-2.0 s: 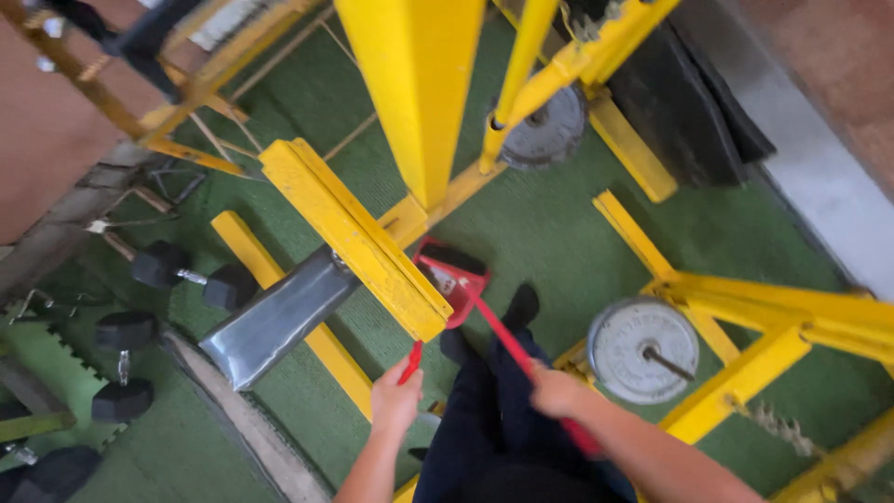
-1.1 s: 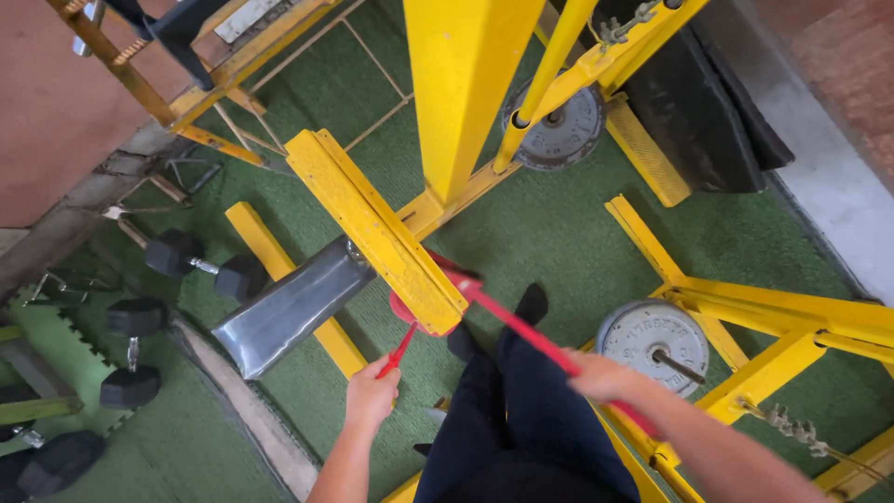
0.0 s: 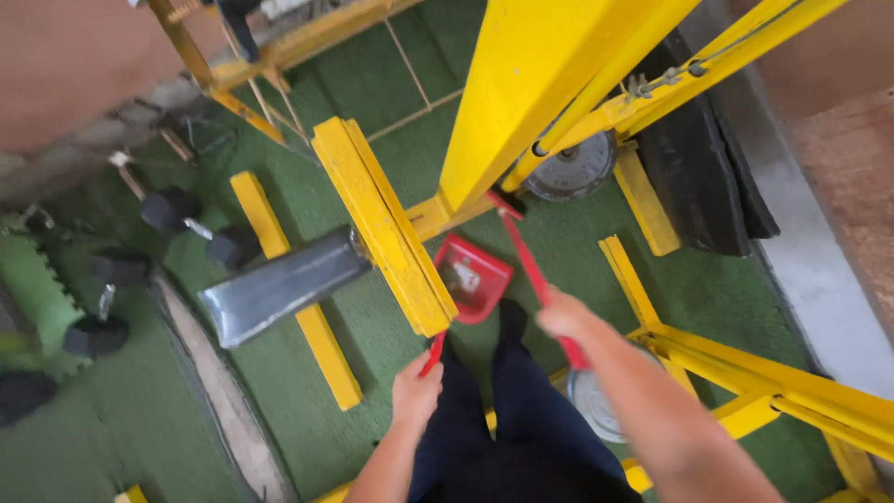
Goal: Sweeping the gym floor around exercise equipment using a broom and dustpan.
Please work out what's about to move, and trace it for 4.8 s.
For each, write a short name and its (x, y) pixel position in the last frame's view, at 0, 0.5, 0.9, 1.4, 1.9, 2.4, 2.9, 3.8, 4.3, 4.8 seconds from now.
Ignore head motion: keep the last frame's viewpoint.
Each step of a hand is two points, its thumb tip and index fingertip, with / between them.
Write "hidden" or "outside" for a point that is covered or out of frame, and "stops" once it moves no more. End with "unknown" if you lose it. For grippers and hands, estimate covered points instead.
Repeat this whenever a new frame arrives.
red broom: (531, 268) (559, 254) (572, 274) (541, 248) (545, 248) (546, 251) (544, 249) (540, 270) (529, 261) (531, 264)
red long-handled dustpan: (468, 284) (472, 280) (479, 275) (486, 272) (498, 262) (500, 261) (500, 259) (502, 263) stops
left hand: (440, 366)/(436, 351) (481, 329)/(468, 319) (474, 332)/(467, 323) (495, 327)/(486, 319) (497, 321)/(487, 314) (511, 314)/(499, 308) (515, 312)/(510, 304) (520, 313)/(502, 303) (519, 308)/(507, 297) (517, 311)/(502, 303)
right hand: (547, 320)/(545, 294) (588, 298)/(571, 283) (615, 318)/(598, 290) (580, 298)/(582, 262) (572, 282)/(575, 257) (572, 290)/(572, 264) (574, 297)/(574, 265) (569, 310)/(564, 275) (554, 289)/(554, 276) (553, 290)/(546, 269)

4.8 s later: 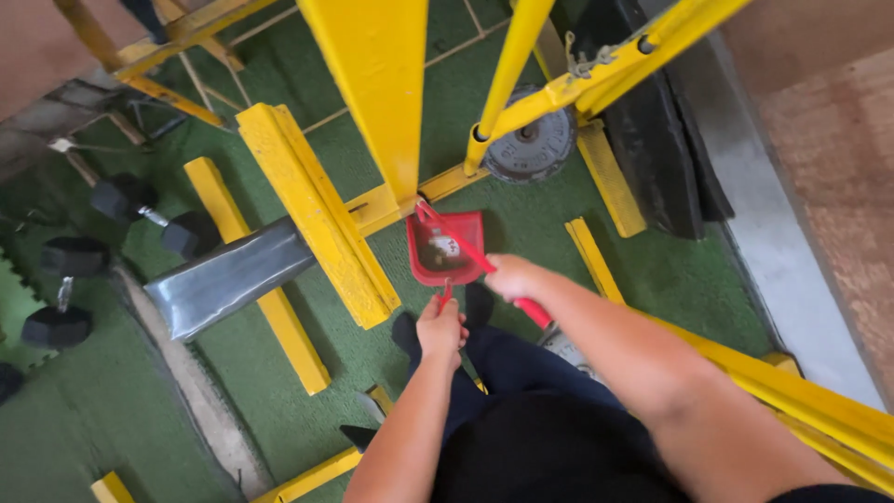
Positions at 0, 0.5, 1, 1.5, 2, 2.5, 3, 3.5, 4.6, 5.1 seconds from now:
red broom: (469, 251) (469, 249) (501, 259) (551, 263) (545, 271) (500, 316) (432, 299) (375, 332) (296, 389) (98, 435)
red long-handled dustpan: (444, 253) (453, 251) (459, 250) (445, 262) (435, 266) (422, 286) (336, 337) (287, 342) (231, 402) (144, 490)
left hand: (453, 301)/(441, 292) (447, 306)/(444, 299) (439, 314)/(435, 304) (429, 339)/(417, 325) (427, 334)/(416, 320) (397, 383)/(386, 368) (349, 423)/(342, 408) (299, 419)/(294, 405) (261, 482)/(260, 465) outside
right hand: (489, 279)/(486, 256) (496, 291)/(489, 265) (531, 309)/(519, 280) (568, 315)/(571, 287) (577, 316)/(572, 284) (550, 353)/(534, 325) (453, 322)/(446, 291) (445, 392)/(433, 353) (338, 406)/(327, 378) (164, 417)/(166, 386)

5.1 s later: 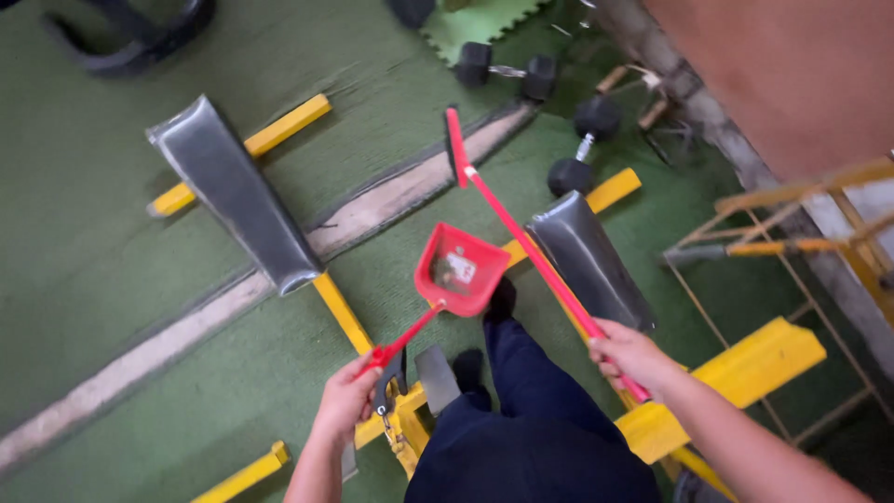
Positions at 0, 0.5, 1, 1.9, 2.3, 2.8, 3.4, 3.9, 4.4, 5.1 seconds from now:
red broom: (531, 251) (567, 161) (512, 213) (465, 122) (427, 35) (319, 152) (356, 121) (303, 9) outside outside
red long-handled dustpan: (457, 274) (412, 213) (409, 209) (376, 158) (274, 117) (225, 103) (223, 104) (213, 70) outside outside
left hand: (376, 370)/(377, 352) (408, 268)/(398, 255) (422, 248)/(407, 240) (333, 236)/(329, 231) (263, 171)/(261, 166) (219, 132)/(221, 132) (222, 133)/(222, 134) (182, 128)/(185, 128) outside outside
right hand: (589, 341)/(587, 315) (593, 202)/(596, 204) (585, 246)/(569, 229) (544, 165)/(533, 138) (470, 66)/(471, 58) (362, 189)/(367, 165) (367, 168)/(370, 168) (358, 24)/(364, 24) outside outside

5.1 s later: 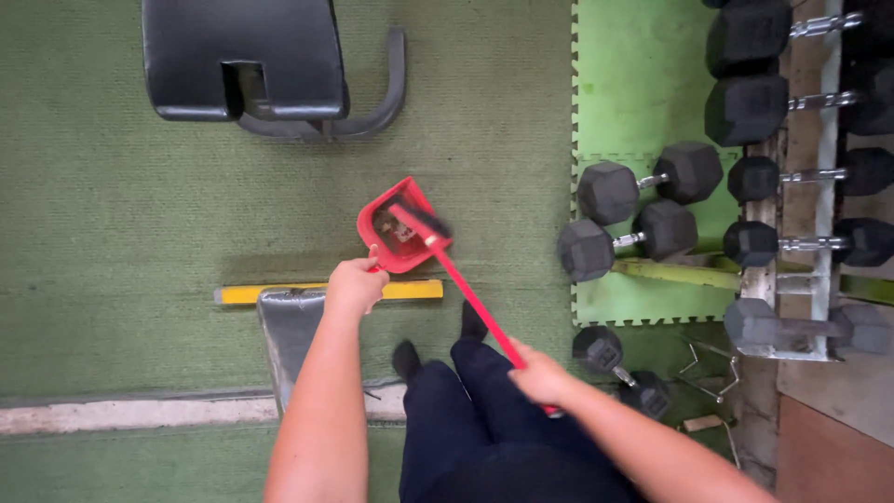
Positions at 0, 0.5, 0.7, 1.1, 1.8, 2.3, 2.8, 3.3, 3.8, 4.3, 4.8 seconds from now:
red broom: (471, 298) (567, 217) (476, 270) (520, 337) (501, 319) (433, 310) (556, 140) (535, 89) (490, 162) (484, 146) (437, 204)
red long-handled dustpan: (398, 231) (389, 231) (385, 230) (372, 241) (355, 241) (347, 241) (332, 187) (335, 150) (321, 176) (222, 215) (200, 229)
left hand: (384, 275)/(382, 266) (375, 279)/(369, 264) (370, 281)/(363, 261) (326, 275)/(333, 259) (341, 289)/(341, 273) (325, 287)/(326, 272) (289, 250)/(287, 238) (325, 211)/(320, 208) (280, 243)/(277, 237) (198, 263)/(200, 252) (187, 272)/(190, 255)
right hand: (515, 372)/(518, 334) (572, 286)/(574, 270) (476, 344)/(486, 312) (542, 428)/(553, 390) (529, 400)/(540, 366) (445, 382)/(453, 350) (589, 203)/(593, 193) (543, 149)/(553, 136) (563, 208)/(557, 181) (492, 194)/(496, 197) (495, 255)/(494, 228)

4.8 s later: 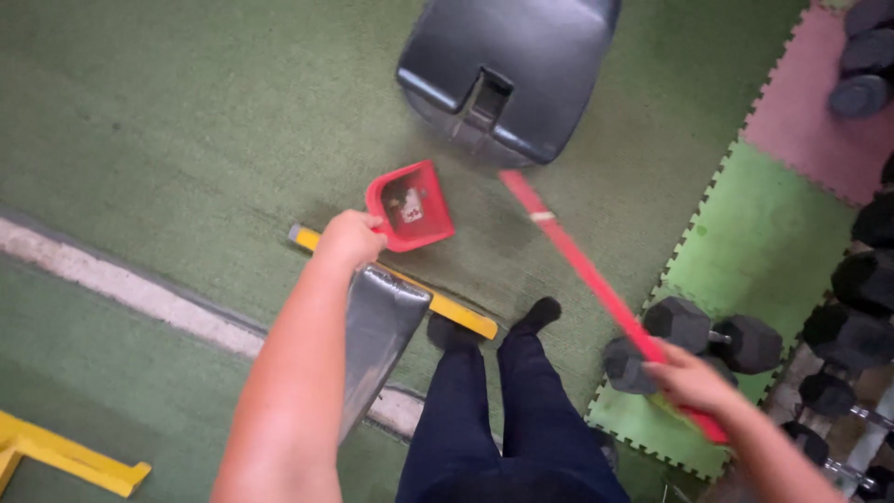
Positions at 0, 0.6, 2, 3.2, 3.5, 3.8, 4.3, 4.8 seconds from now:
red broom: (601, 289) (477, 276) (621, 301) (482, 282) (626, 302) (554, 249) (365, 157) outside
red long-handled dustpan: (409, 208) (408, 200) (416, 206) (411, 198) (378, 191) (315, 177) (303, 177) (237, 140)
left hand: (381, 241)/(381, 223) (410, 236)/(407, 222) (399, 245)/(405, 224) (388, 231)/(393, 214) (317, 221)/(322, 207) (284, 219)/(283, 210) (265, 237)/(260, 230) (195, 216)/(191, 213)
right hand: (644, 367)/(643, 338) (484, 332)/(482, 311) (614, 326)/(620, 331) (495, 338)/(490, 318) (661, 355)/(663, 357) (551, 269)/(558, 271) (432, 209)/(419, 200) (468, 10)/(464, 11)

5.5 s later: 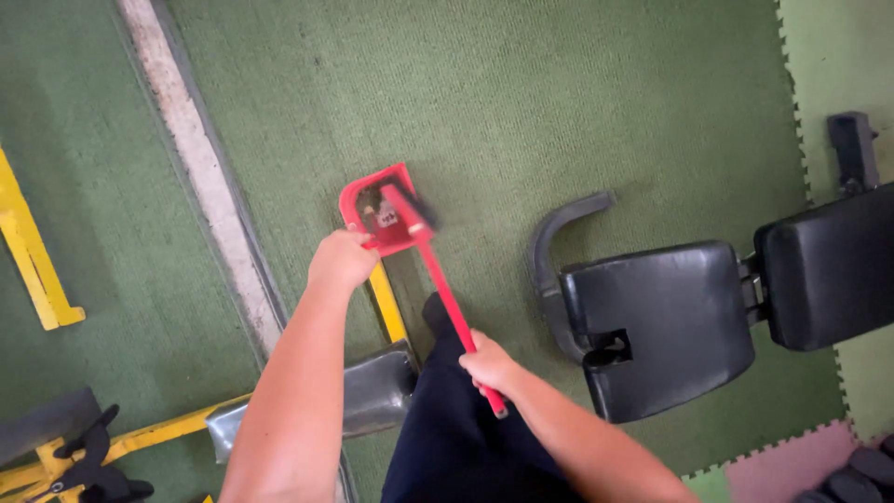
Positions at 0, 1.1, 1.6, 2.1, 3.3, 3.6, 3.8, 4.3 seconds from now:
red broom: (444, 291) (564, 250) (434, 281) (656, 135) (668, 44) (481, 131) (481, 116) outside
red long-handled dustpan: (380, 212) (372, 209) (370, 210) (379, 133) (382, 65) (378, 62) (377, 62) (364, 58)
left hand: (372, 252)/(368, 237) (356, 258)/(353, 247) (354, 257)/(349, 249) (320, 183)/(319, 180) (372, 115)/(367, 112) (376, 114)/(371, 111) (367, 108)/(361, 106) (365, 108)/(361, 106)
right hand: (465, 362)/(461, 333) (593, 310)/(592, 287) (454, 344)/(452, 310) (685, 221)/(672, 222) (674, 84)/(679, 87) (493, 191)/(500, 170) (518, 165)/(515, 161) (563, 42)/(567, 49)

